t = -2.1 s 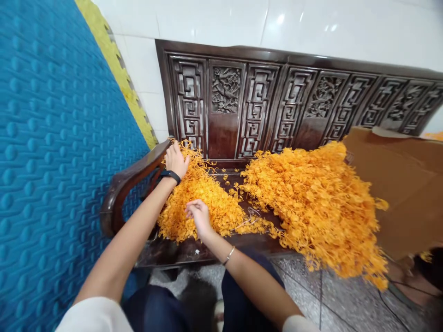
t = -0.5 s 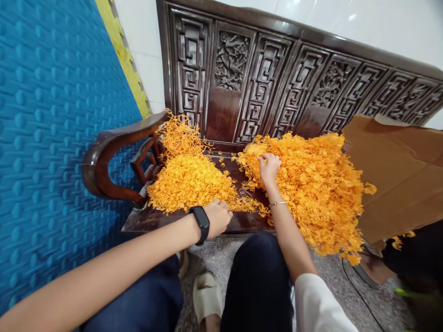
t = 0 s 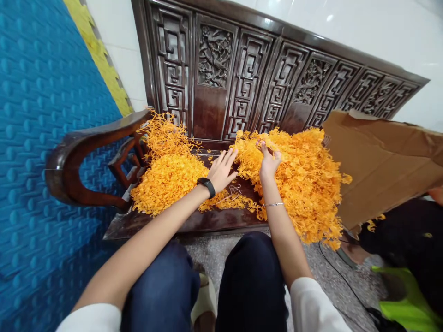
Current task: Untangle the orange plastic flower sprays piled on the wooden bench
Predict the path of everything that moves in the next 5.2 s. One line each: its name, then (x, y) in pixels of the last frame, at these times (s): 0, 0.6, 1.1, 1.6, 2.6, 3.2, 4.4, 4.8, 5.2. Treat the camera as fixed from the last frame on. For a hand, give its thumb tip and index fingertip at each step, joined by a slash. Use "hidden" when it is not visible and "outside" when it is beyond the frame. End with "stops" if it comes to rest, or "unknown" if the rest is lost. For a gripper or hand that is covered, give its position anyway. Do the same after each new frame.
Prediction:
bunch of orange plastic flower sprays: (252, 147) (265, 143) (279, 134) (274, 129) (158, 233) (154, 222) (76, 152) (102, 192) (148, 232)
left hand: (238, 173)/(236, 152) (255, 172)/(240, 148) (260, 178)/(247, 152) (243, 162)/(239, 161) (154, 209)/(159, 206) (157, 216)/(169, 198) (82, 160)/(56, 150) (113, 191)/(109, 184) (162, 219)/(165, 215)
right hand: (262, 142)/(263, 143) (278, 135)/(277, 136) (295, 129)/(292, 117) (295, 123)/(286, 110) (191, 234)/(182, 238) (167, 209)/(164, 201) (176, 215)/(176, 216) (172, 211)/(170, 211) (176, 196)/(165, 204)

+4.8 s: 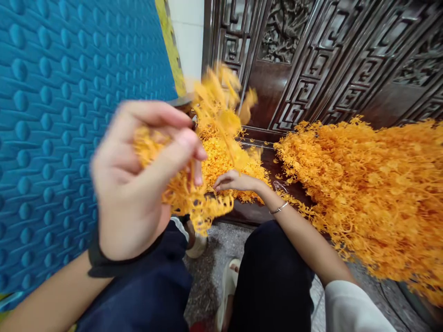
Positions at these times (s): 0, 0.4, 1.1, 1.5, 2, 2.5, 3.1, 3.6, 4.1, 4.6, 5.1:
bunch of orange plastic flower sprays: (197, 152) (202, 207) (205, 207) (196, 207) (184, 204) (194, 204) (190, 201) (188, 201) (179, 207) (178, 207) (178, 202)
left hand: (205, 153)/(208, 143) (216, 197)/(217, 194) (223, 194)/(222, 200) (214, 190)/(202, 200) (203, 185)/(193, 196) (210, 183)/(203, 193) (209, 174)/(203, 182) (208, 172)/(205, 174) (208, 179)/(206, 186) (210, 182)/(206, 195) (199, 177)/(195, 190)
right hand: (218, 191)/(216, 191) (233, 177)/(217, 184) (221, 188)/(215, 184) (211, 179)/(217, 179) (221, 162)/(226, 163) (237, 147)/(240, 146) (223, 150)/(224, 158) (212, 158)/(216, 160) (223, 147)/(225, 151) (213, 148)/(214, 150) (202, 155)/(204, 161)

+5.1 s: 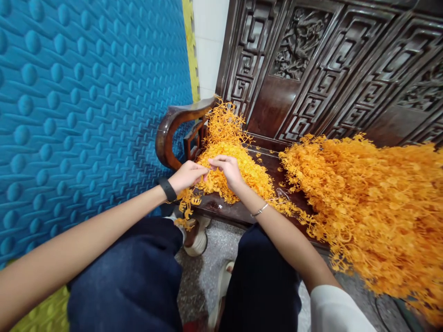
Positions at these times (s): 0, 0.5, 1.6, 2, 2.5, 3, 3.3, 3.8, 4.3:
bunch of orange plastic flower sprays: (188, 196) (188, 201) (191, 193) (196, 189) (198, 186) (183, 195) (196, 193) (208, 194) (203, 199)
left hand: (209, 175)/(205, 187) (216, 179)/(210, 187) (211, 160)/(207, 169) (214, 161)/(210, 173) (212, 154)/(209, 165) (205, 161)/(199, 166) (218, 152)/(214, 159) (221, 164)/(216, 170) (208, 171)/(208, 178)
right hand: (214, 156)/(215, 162) (231, 150)/(231, 148) (219, 161)/(226, 147) (215, 167)/(220, 161) (218, 169)/(222, 155) (241, 158)/(230, 146) (230, 154)/(224, 154) (221, 155)/(221, 157) (246, 151)/(244, 150)

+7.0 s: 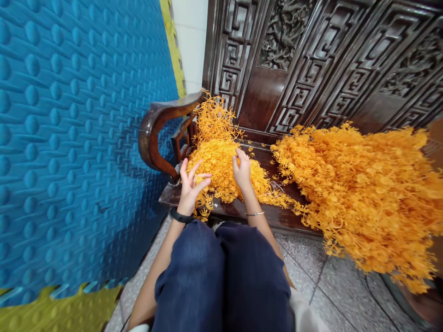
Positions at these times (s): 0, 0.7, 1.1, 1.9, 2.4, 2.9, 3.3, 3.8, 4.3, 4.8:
bunch of orange plastic flower sprays: (203, 197) (209, 194) (209, 196) (211, 195) (211, 199) (210, 206) (213, 206) (207, 209) stops
left hand: (209, 179)/(188, 156) (216, 187)/(193, 161) (215, 185)/(212, 175) (217, 180)/(211, 165) (216, 182)/(211, 168) (209, 191)/(202, 176) (216, 188)/(212, 177) (218, 195)/(213, 201) (217, 195)/(212, 203) (211, 195)/(210, 200)
right hand: (234, 155)/(232, 148) (208, 184)/(210, 182) (213, 169)/(217, 171) (225, 160)/(226, 167) (225, 163)/(227, 169) (239, 153)/(238, 155) (226, 158)/(226, 155) (202, 190)/(203, 188) (209, 188)/(207, 186) (234, 158)/(234, 158)

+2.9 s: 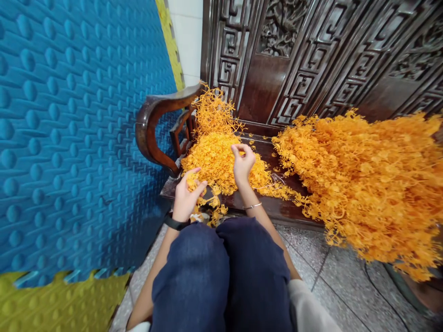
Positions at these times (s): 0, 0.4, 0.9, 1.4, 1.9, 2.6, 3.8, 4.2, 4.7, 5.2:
left hand: (207, 183)/(200, 169) (214, 181)/(210, 170) (216, 187)/(211, 194) (215, 188)/(210, 195) (209, 187)/(209, 193) (214, 186)/(214, 193) (209, 182)/(208, 181) (201, 177)/(205, 179) (213, 187)/(212, 190) (211, 185)/(208, 191)
right hand: (237, 145)/(236, 148) (224, 151)/(224, 148) (199, 182)/(200, 181) (206, 180)/(205, 178) (231, 151)/(232, 151) (208, 177)/(215, 178) (214, 168)/(215, 169) (205, 197)/(203, 186) (207, 178)/(214, 175) (208, 171)/(216, 174)

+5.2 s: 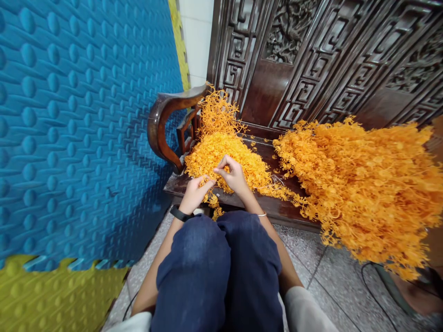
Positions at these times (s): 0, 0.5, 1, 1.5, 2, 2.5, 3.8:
left hand: (215, 181)/(212, 187) (210, 181)/(205, 189) (210, 182)/(207, 182) (206, 177)/(208, 185) (212, 180)/(209, 188) (205, 181)/(203, 186) (208, 183)/(208, 176)
right hand: (214, 168)/(221, 171) (227, 161)/(230, 167) (217, 152)/(222, 134) (204, 181)/(203, 178) (213, 164)/(214, 171) (226, 153)/(223, 153) (210, 172)/(213, 171)

